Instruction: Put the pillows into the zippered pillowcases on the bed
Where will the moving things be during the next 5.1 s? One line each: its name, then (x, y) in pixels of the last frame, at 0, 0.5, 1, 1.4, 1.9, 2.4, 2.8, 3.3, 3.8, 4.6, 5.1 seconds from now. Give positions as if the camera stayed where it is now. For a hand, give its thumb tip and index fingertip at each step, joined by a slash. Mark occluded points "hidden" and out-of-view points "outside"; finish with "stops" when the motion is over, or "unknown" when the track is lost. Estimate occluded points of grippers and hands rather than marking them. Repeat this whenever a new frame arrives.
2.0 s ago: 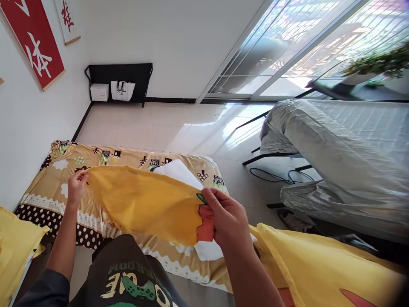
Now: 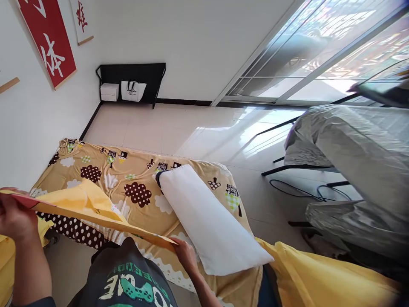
yellow rabbit-print pillowcase: (93, 207) (141, 223) (143, 233) (128, 202) (115, 147) (123, 167) (127, 190) (126, 189) (127, 188) (129, 177) (131, 174)
right hand: (170, 240)/(168, 243) (259, 246)/(256, 245) unknown

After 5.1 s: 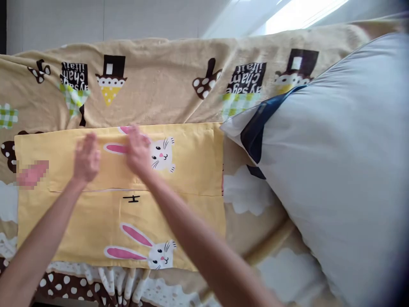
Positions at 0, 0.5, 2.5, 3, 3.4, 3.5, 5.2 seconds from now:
yellow rabbit-print pillowcase: (121, 194) (125, 195) (104, 222) stops
white pillow: (339, 171) (339, 171) (375, 212) (332, 260) outside (266, 305) (294, 288)
left hand: (95, 150)/(91, 134) (52, 153)/(40, 138) (44, 257)/(26, 246) (73, 265)/(79, 240) (126, 286)/(123, 245) (120, 282)/(116, 246) (94, 213)/(95, 194)
right hand: (130, 144)/(127, 129) (172, 147)/(178, 134) (407, 282)/(288, 225) unknown

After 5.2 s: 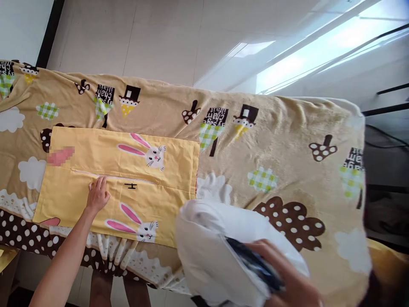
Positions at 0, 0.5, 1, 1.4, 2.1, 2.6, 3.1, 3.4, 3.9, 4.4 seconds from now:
yellow rabbit-print pillowcase: (118, 183) (110, 171) (101, 159) (94, 148) (97, 149) (100, 150) (98, 150) (68, 161) (74, 155) (78, 159)
white pillow: (236, 252) (189, 219) (169, 210) (166, 210) (169, 211) (173, 216) (173, 215) (171, 169) (174, 172) (171, 173)
right hand: (229, 257)/(223, 251) (121, 202)/(115, 198) (96, 190)/(91, 189) (84, 183)/(81, 182) (85, 193)/(80, 180) (88, 192)/(81, 176) (114, 178)/(107, 169) (105, 158)/(104, 152) (96, 173)/(91, 164) (92, 178)/(89, 176)

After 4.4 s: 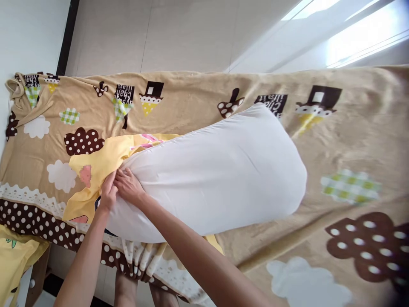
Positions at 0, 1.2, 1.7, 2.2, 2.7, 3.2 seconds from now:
yellow rabbit-print pillowcase: (102, 166) hidden (94, 172) (94, 174) (96, 177) (102, 172)
white pillow: (208, 179) (206, 178) (203, 175) (201, 179) (207, 186) (210, 212)
right hand: (114, 183)/(111, 180) (127, 204)/(113, 200) (117, 213)/(119, 214) (120, 194)/(118, 189) (151, 168)/(162, 168) (152, 185)/(163, 184)

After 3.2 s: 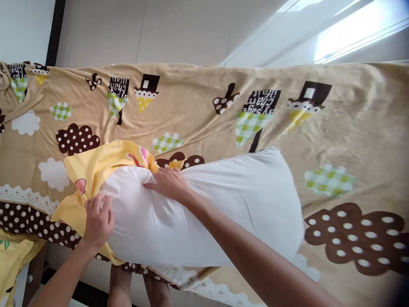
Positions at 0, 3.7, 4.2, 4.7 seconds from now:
yellow rabbit-print pillowcase: (96, 171) (85, 182) stops
white pillow: (201, 209) (164, 241) (159, 247) (167, 249)
left hand: (109, 207)/(114, 198) (103, 254)/(99, 251) (101, 250)/(98, 246) (107, 261)/(107, 253)
right hand: (146, 183)/(157, 182) (151, 267)/(142, 247) (107, 223)/(103, 227) (102, 220)/(102, 214)

